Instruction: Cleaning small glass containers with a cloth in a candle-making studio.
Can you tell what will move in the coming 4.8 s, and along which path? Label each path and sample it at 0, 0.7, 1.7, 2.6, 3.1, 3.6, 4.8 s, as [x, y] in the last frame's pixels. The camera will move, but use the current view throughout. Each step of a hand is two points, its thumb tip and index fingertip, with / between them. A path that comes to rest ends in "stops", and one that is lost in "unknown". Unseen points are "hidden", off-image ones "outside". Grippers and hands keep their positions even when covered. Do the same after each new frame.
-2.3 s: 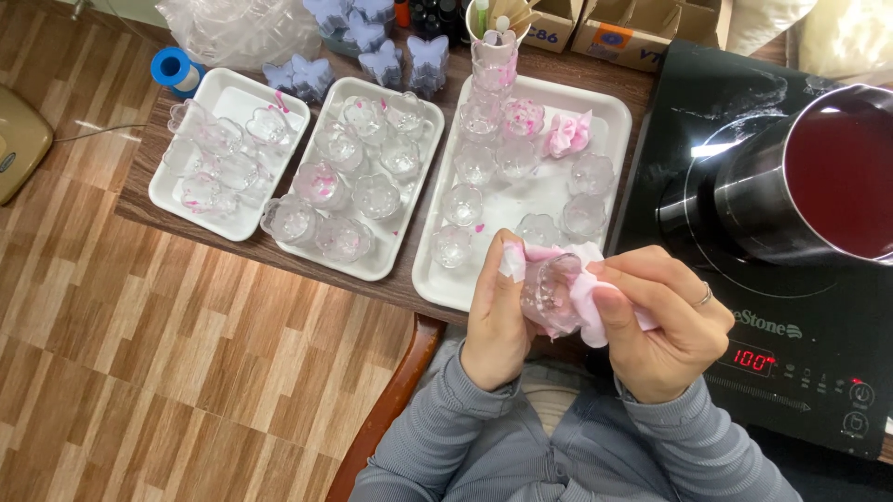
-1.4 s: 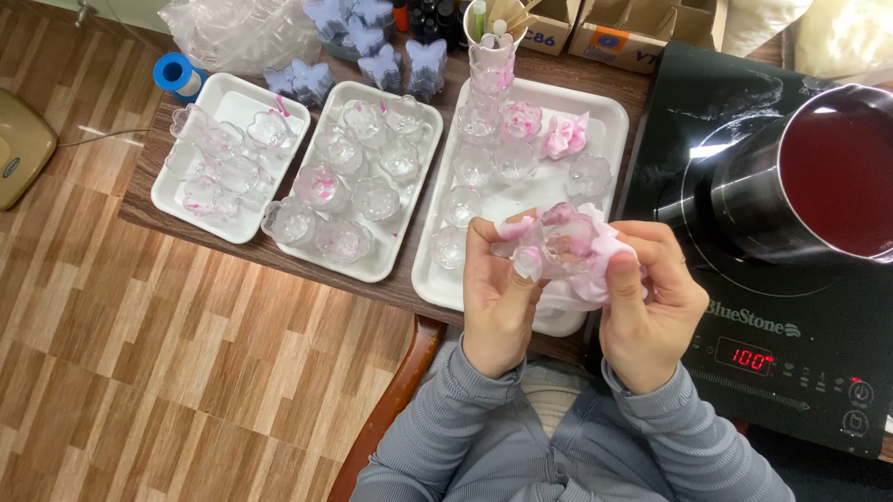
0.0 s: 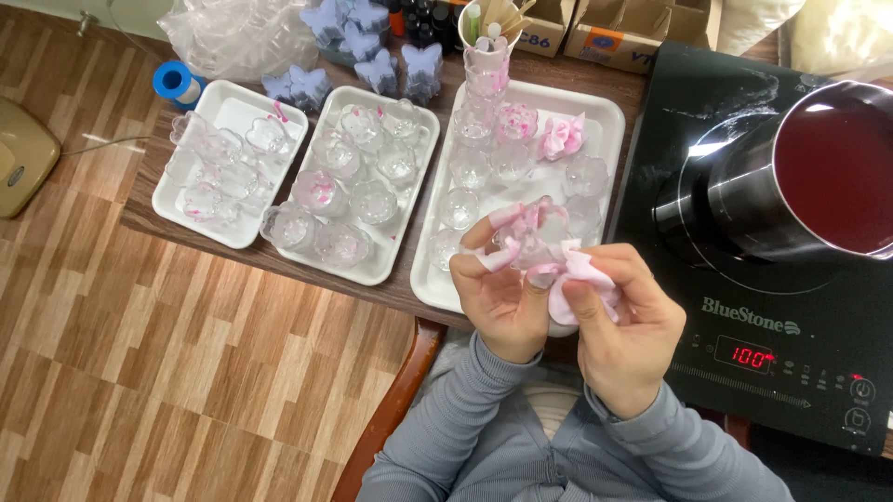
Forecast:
pink-stained white cloth: [578, 286] [581, 252] [627, 266] [591, 257] [586, 268] [611, 244] [607, 244]
small clear scalloped glass cup: [536, 240] [549, 263] [551, 264] [571, 285] [548, 273] [575, 268] [566, 233]
left hand: [553, 268]/[508, 250] [548, 262]/[537, 226] [498, 243]/[544, 227] [531, 266]/[546, 258] [498, 253]/[529, 238] [552, 270]/[566, 231] [562, 264]/[517, 238]
right hand: [568, 281]/[578, 262] [575, 255]/[579, 223] [640, 292]/[635, 286] [612, 237]/[596, 226] [595, 258]/[593, 239] [639, 238]/[641, 224] [609, 256]/[612, 222]

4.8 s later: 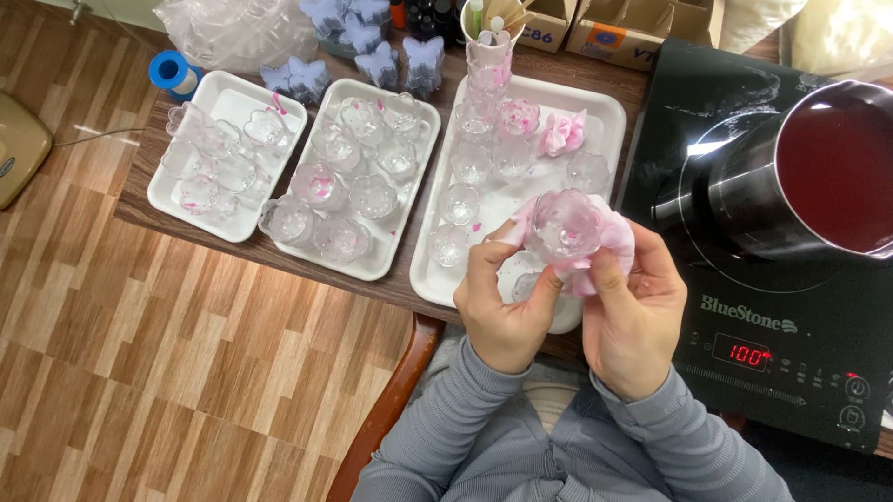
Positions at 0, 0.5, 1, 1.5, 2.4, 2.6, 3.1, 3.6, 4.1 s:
pink-stained white cloth: [606, 240] [608, 234] [588, 251] [630, 222] [595, 227] stops
small clear scalloped glass cup: [565, 229] [575, 237] [512, 248] [509, 263] [497, 266] [494, 269] [487, 264] stops
small clear scalloped glass cup: [449, 245] [449, 245] [449, 245] [449, 245] [449, 245] [449, 245] [451, 246] [472, 250] [526, 242]
left hand: [561, 259]/[517, 233] [550, 256]/[546, 217] [552, 275]/[509, 205] [504, 285]/[509, 232] [485, 267]/[503, 237] [489, 297]/[502, 240] [459, 276]/[445, 210] [482, 273]/[445, 188] [510, 236]/[509, 182]
right hand: [608, 251]/[611, 218] [613, 249]/[603, 201] [624, 227]/[608, 198] [695, 198]/[653, 162] [643, 202]/[609, 176] [641, 201]/[608, 174] [632, 204]/[602, 177] [641, 204]/[594, 178] [644, 225]/[611, 189]

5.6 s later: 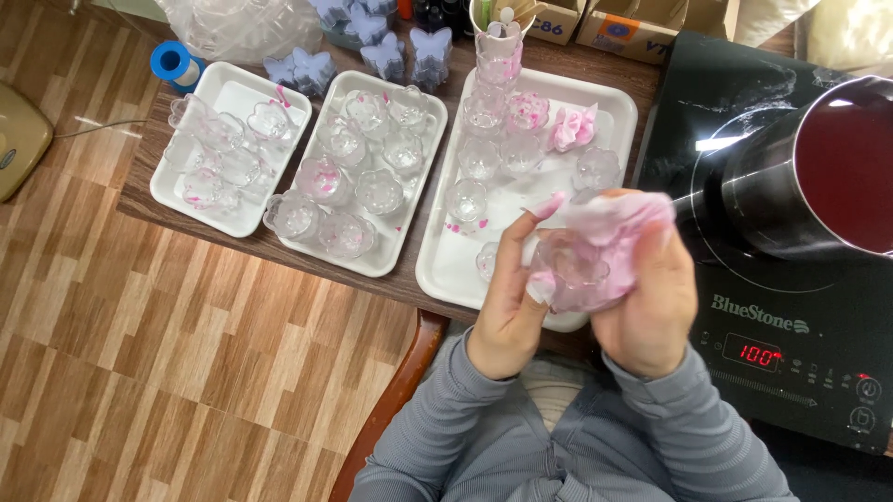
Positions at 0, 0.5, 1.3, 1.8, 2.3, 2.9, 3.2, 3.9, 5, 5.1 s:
pink-stained white cloth: [621, 237] [595, 266] [606, 272] [610, 265] [624, 261] [606, 269] [624, 256] [630, 259] [609, 281] [607, 281]
small clear scalloped glass cup: [569, 271] [556, 258] [547, 245] [568, 262] [587, 278] [575, 264] [590, 268] [578, 269] [559, 284] [562, 288]
left hand: [548, 281]/[542, 207] [567, 296]/[530, 220] [568, 275]/[527, 209] [565, 290]/[547, 233] [589, 318]/[579, 238] [576, 297]/[546, 220] [586, 307]/[565, 224] [557, 295]/[555, 226] [536, 286]/[540, 244] [528, 281]/[553, 256]
right hand: [662, 224]/[611, 200] [619, 259]/[595, 215] [634, 257]/[616, 232] [593, 281]/[610, 238] [684, 235]/[636, 238] [634, 274]/[601, 221] [670, 232]/[636, 213] [659, 230]/[652, 215] [617, 259]/[597, 232] [607, 258]/[593, 234]

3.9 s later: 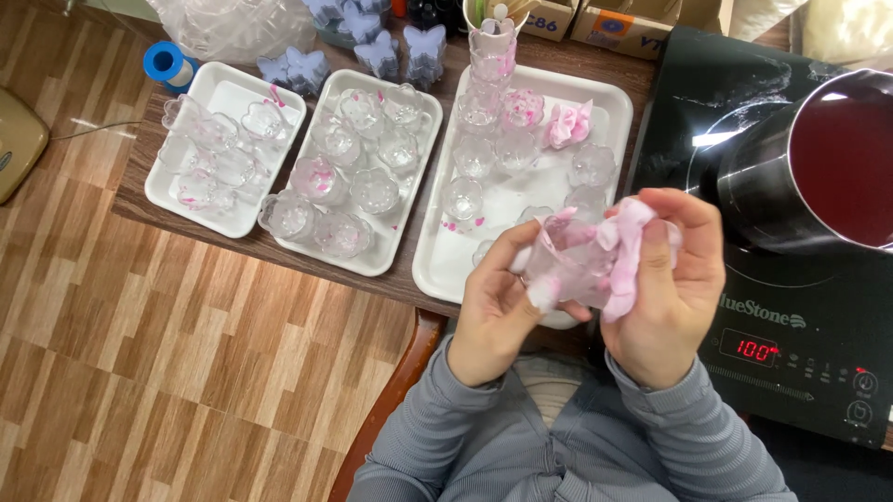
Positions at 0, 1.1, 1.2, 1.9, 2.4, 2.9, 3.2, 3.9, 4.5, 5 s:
pink-stained white cloth: [625, 254] [604, 277] [603, 276] [575, 255] [565, 242] [566, 238] [559, 223] [586, 208] [619, 193] [629, 208]
small clear scalloped glass cup: [572, 265] [553, 280] [556, 285] [468, 265] [444, 254] stops
small clear scalloped glass cup: [462, 198] [462, 198] [462, 198] [462, 198] [462, 198] [462, 198] [461, 200] [474, 200] [544, 204] [580, 222]
left hand: [552, 291]/[550, 221] [531, 282]/[535, 240] [523, 278]/[548, 252] [491, 291]/[469, 233] [459, 276]/[433, 227] [466, 281]/[445, 223] [472, 237]/[441, 172] [493, 237]/[466, 181] [565, 230]/[533, 166] [605, 243]/[558, 182]
right hand: [654, 224]/[647, 209] [612, 254]/[592, 227] [603, 253]/[588, 230] [598, 217]/[581, 199] [593, 203]/[574, 188] [597, 201]/[579, 185] [608, 200]/[593, 176] [618, 204]/[613, 172] [654, 217]/[659, 162] [629, 235]/[637, 186]

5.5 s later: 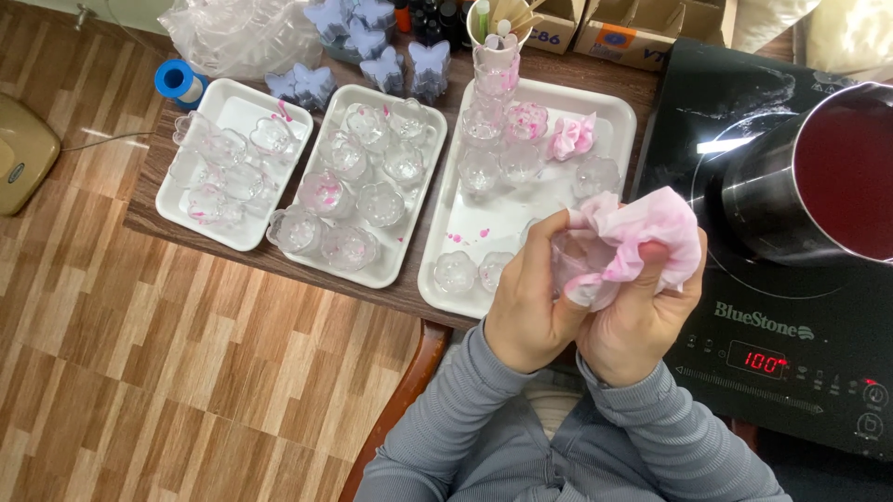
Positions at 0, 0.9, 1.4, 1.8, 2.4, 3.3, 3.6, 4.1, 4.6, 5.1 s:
pink-stained white cloth: [647, 237] [632, 244] [589, 255] [617, 274] [569, 287] [560, 285] [560, 256] [549, 265] [557, 267] [556, 277]
small clear scalloped glass cup: [583, 259] [581, 248] [541, 239] [572, 254] [518, 240] [512, 248] [521, 228] [514, 233] stops
left hand: [598, 278]/[567, 210] [609, 287]/[559, 198] [549, 249]/[510, 196] [594, 291]/[555, 217] [518, 264]/[507, 186] [503, 257]/[498, 182] [502, 239]/[512, 187] [513, 245]/[504, 190] [521, 253]/[507, 185] [508, 245]/[494, 188]
right hand: [655, 248]/[638, 230] [657, 246]/[629, 191] [621, 269]/[619, 220] [625, 303]/[640, 228] [580, 294]/[596, 242] [546, 309]/[564, 251] [562, 271]/[589, 217] [539, 288]/[555, 237] [551, 285]/[575, 233] [549, 292]/[561, 248]

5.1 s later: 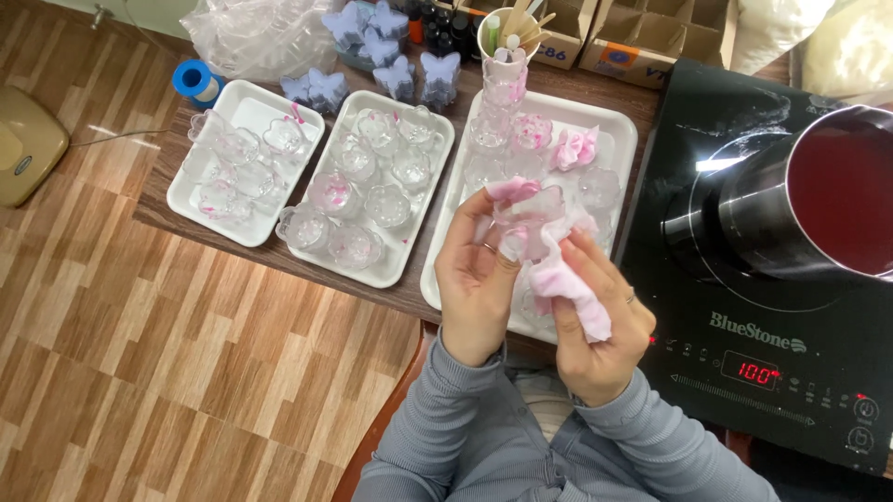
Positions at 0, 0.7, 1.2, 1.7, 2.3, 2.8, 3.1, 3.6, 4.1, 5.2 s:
pink-stained white cloth: [567, 273] [595, 259] [568, 273] [554, 287] [569, 261] [545, 282] [562, 280] [618, 262] [634, 254] [651, 251]
small clear scalloped glass cup: [527, 223] [542, 237] [535, 229] [530, 221] [539, 224] [528, 217] [531, 226] [560, 258] [566, 258] [607, 294]
left hand: [523, 238]/[509, 185] [551, 252]/[541, 195] [543, 243]/[527, 173] [522, 240]/[522, 177] [532, 247]/[522, 192] [515, 232]/[514, 173] [526, 242]/[528, 178] [555, 287]/[546, 222] [566, 283]/[551, 218] [586, 308]/[578, 276]
right hand: [559, 287]/[572, 245] [583, 268]/[591, 241] [566, 284]/[579, 247] [553, 302]/[568, 253] [567, 286]/[599, 223] [549, 300]/[556, 250] [563, 297]/[580, 245] [604, 254]/[592, 229] [600, 248]/[602, 228] [685, 236]/[651, 217]

